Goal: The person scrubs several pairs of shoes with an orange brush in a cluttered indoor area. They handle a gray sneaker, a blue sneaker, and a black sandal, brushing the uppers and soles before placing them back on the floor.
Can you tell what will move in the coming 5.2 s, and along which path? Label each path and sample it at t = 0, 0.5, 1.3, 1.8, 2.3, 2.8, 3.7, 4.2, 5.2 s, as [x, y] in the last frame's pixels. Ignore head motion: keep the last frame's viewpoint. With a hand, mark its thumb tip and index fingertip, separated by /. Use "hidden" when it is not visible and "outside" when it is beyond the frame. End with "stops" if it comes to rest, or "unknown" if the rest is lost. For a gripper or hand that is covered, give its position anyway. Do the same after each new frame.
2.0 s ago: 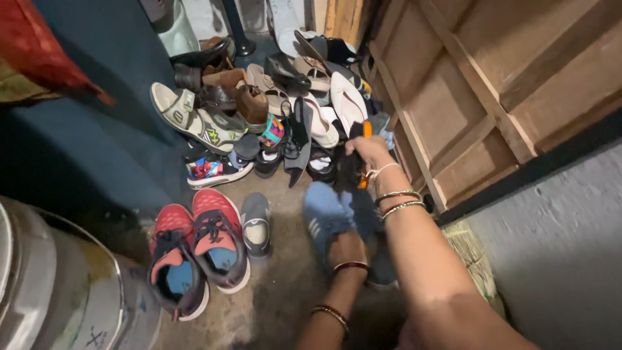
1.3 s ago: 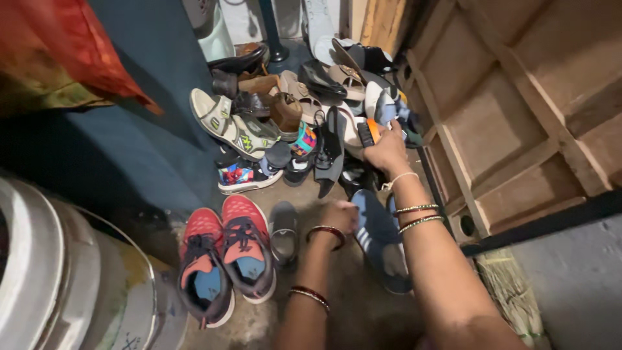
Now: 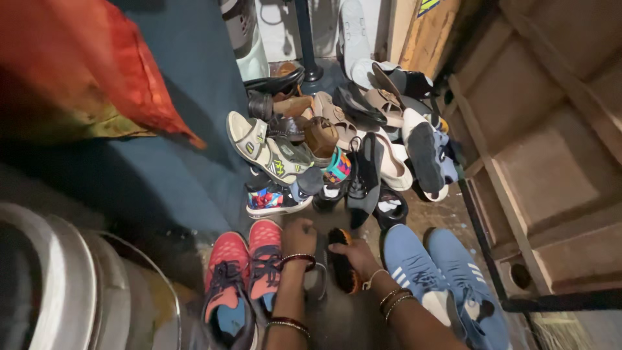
orange shoe brush with black bristles: [343, 261] [338, 254] [337, 251] [345, 262] [341, 215] [375, 174] [354, 176] [380, 171] [365, 205]
dark leather sandal with tan insole: [288, 127] [288, 127] [303, 144] [311, 239] [326, 222] [349, 208] [338, 211] [365, 223] [349, 230]
left hand: [310, 228]/[309, 223] [304, 164]/[304, 155] [309, 169]/[295, 146] [307, 247]/[303, 238] [326, 245]/[332, 241] [341, 240]/[349, 227] [338, 255]/[342, 241] [358, 261]/[365, 257] [329, 254]/[327, 254]
right hand: [332, 246]/[334, 249] [329, 237]/[331, 242] [327, 235]/[327, 237] [344, 232]/[339, 232] [355, 221]/[358, 199] [370, 191]/[378, 172] [346, 192]/[356, 178] [372, 186]/[377, 164] [367, 227]/[341, 196]

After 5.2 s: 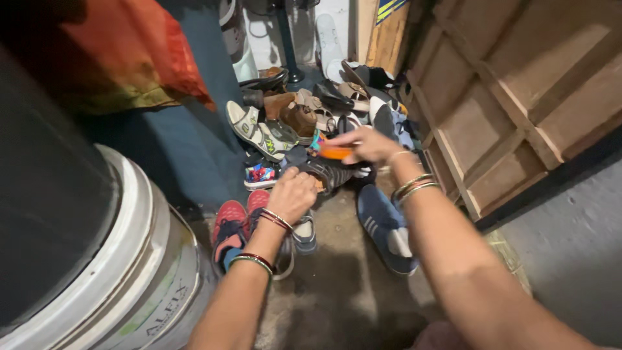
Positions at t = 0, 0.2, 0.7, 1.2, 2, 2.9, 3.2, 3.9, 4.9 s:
orange shoe brush with black bristles: [335, 153] [318, 150] [306, 121] [347, 122] [277, 129] [338, 108] [274, 125] [301, 122] [331, 92]
dark leather sandal with tan insole: [326, 175] [314, 168] [292, 148] [319, 107] [257, 145] [309, 150] [255, 140] [270, 137] [309, 151]
left hand: [311, 191]/[310, 192] [317, 186]/[317, 186] [292, 166]/[297, 161] [316, 135]/[263, 98] [234, 133]/[243, 125] [299, 140]/[298, 130] [244, 122]/[237, 115] [253, 134]/[253, 122] [292, 144]/[297, 138]
right hand: [338, 168]/[318, 147] [337, 163]/[317, 138] [321, 134]/[321, 107] [356, 99]/[344, 92] [281, 134]/[287, 114] [330, 105]/[340, 96] [276, 134]/[282, 116] [300, 136]/[315, 108] [327, 104]/[337, 70]

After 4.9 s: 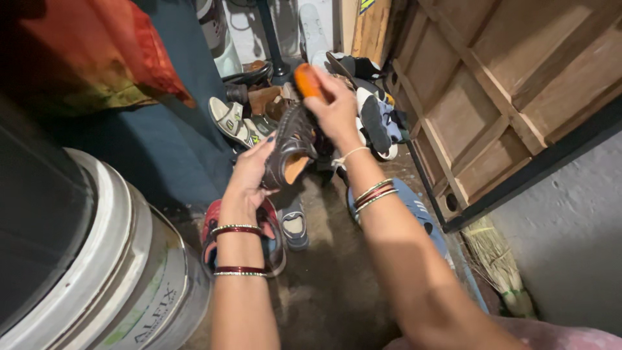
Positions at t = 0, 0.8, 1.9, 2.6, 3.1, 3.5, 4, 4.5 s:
orange shoe brush with black bristles: [308, 86] [268, 109] [293, 102] [308, 96] [286, 91] [297, 93] [302, 87] [296, 81]
dark leather sandal with tan insole: [291, 148] [265, 147] [276, 141] [285, 134] [296, 148] [288, 143] [287, 144] [307, 156]
left hand: [272, 141]/[278, 135] [247, 129]/[250, 119] [256, 132]/[277, 141] [263, 128]/[281, 136] [277, 132]/[285, 140] [268, 128]/[275, 133] [267, 128]/[275, 135] [285, 141]/[293, 146]
right hand: [305, 98]/[313, 63] [268, 127]/[268, 91] [285, 120]/[286, 87] [306, 112]/[315, 80] [286, 113]/[290, 71] [292, 109]/[300, 71] [298, 104]/[306, 69] [294, 105]/[298, 67]

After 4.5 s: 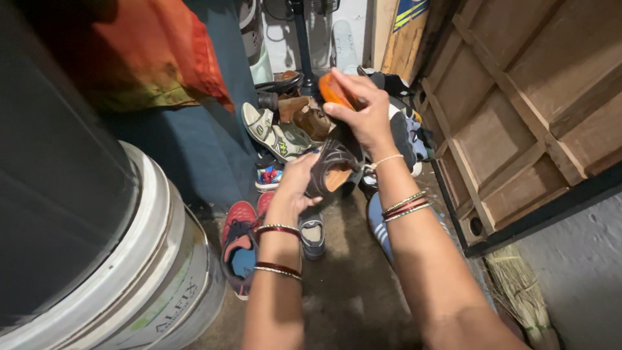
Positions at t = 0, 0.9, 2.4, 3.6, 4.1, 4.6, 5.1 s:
orange shoe brush with black bristles: [333, 92] [338, 113] [309, 120] [331, 111] [345, 113] [339, 113] [347, 105]
dark leather sandal with tan insole: [336, 165] [306, 140] [317, 168] [313, 150] [314, 145] [316, 152] [321, 150]
left hand: [316, 149]/[323, 154] [286, 129]/[297, 133] [304, 147]/[307, 140] [292, 135]/[300, 139] [292, 134]/[305, 141] [295, 139]/[303, 144] [301, 142]/[314, 151]
right hand: [329, 115]/[337, 80] [330, 127]/[337, 90] [307, 139]/[307, 101] [321, 126]/[325, 90] [332, 123]/[339, 91] [325, 127]/[331, 93] [332, 118]/[340, 85]

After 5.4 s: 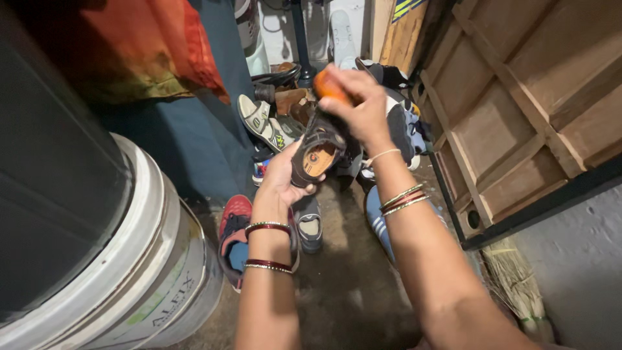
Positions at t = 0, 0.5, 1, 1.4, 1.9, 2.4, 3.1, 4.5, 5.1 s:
orange shoe brush with black bristles: [330, 89] [311, 115] [283, 127] [306, 110] [300, 111] [302, 98] [268, 114] [365, 90] [359, 88]
dark leather sandal with tan insole: [320, 148] [284, 130] [248, 123] [267, 124] [286, 133] [294, 124] [259, 128] [346, 129] [340, 131]
left hand: [301, 135]/[317, 145] [271, 132]/[290, 124] [237, 126]/[252, 114] [254, 125]/[269, 118] [272, 121]/[285, 124] [288, 120]/[295, 121] [250, 120]/[266, 130] [332, 127]/[331, 134] [323, 129]/[328, 143]
right hand: [323, 108]/[332, 74] [309, 97]/[314, 88] [285, 115]/[292, 99] [311, 112]/[317, 89] [301, 120]/[305, 95] [300, 108]/[308, 89] [272, 122]/[283, 101] [364, 72]/[363, 70] [354, 71]/[364, 66]

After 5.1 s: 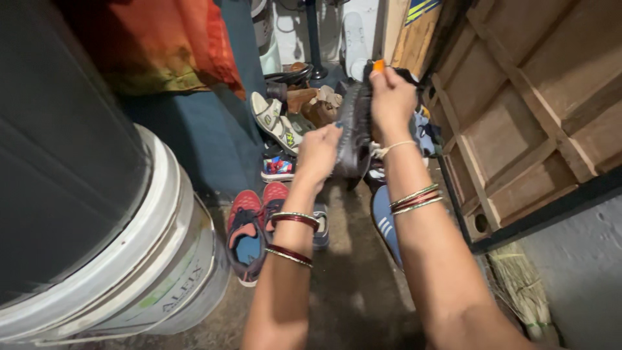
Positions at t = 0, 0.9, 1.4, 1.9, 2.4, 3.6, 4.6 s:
orange shoe brush with black bristles: [374, 89] [378, 86] [327, 94] [353, 72] [344, 57] [337, 76] [302, 100]
dark leather sandal with tan insole: [353, 131] [326, 120] [290, 118] [317, 118] [326, 126] [313, 120] [324, 148]
left hand: [336, 128]/[340, 142] [303, 119]/[334, 123] [277, 122]/[305, 115] [308, 149]/[319, 113] [327, 145]/[319, 110] [314, 138]/[306, 107] [319, 147]/[307, 131]
right hand: [370, 72]/[380, 67] [386, 57]/[378, 50] [331, 105]/[327, 75] [350, 65]/[364, 41] [336, 64]/[355, 34] [338, 80]/[349, 57] [316, 119]/[308, 85]

